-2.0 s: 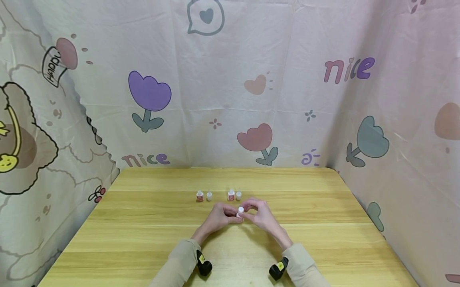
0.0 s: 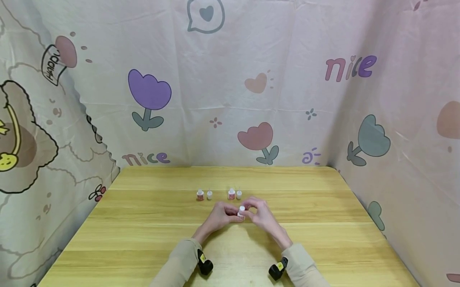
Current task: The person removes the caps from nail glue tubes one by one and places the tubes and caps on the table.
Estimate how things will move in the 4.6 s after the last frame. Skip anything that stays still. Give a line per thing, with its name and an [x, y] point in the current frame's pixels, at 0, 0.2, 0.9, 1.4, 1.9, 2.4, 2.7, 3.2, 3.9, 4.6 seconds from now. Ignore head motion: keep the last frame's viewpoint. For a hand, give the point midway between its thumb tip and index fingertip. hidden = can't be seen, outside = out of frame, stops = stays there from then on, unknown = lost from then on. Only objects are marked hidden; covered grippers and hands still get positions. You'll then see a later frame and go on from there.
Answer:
white glue cap with brush: [242, 209] [242, 209] [242, 209] [243, 207] [246, 205] [249, 203] [252, 201] [256, 198] [260, 196] [261, 196]
right hand: [236, 213] [236, 213] [235, 213] [237, 210] [240, 207] [244, 204] [247, 202] [252, 199] [257, 196] [259, 198]

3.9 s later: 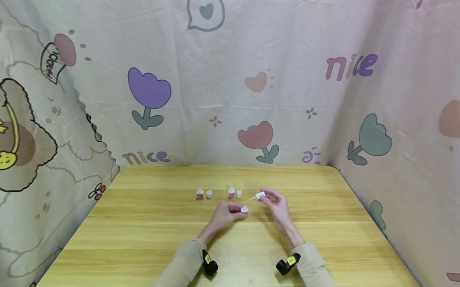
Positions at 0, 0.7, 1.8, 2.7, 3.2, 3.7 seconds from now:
small pink and white nail glue bottle: [244, 211] [245, 211] [244, 211] [256, 202] [258, 197] [260, 194]
white glue cap with brush: [260, 195] [261, 195] [261, 195] [268, 194] stops
left hand: [243, 214] [243, 215] [242, 215] [254, 205] [257, 198] [258, 196]

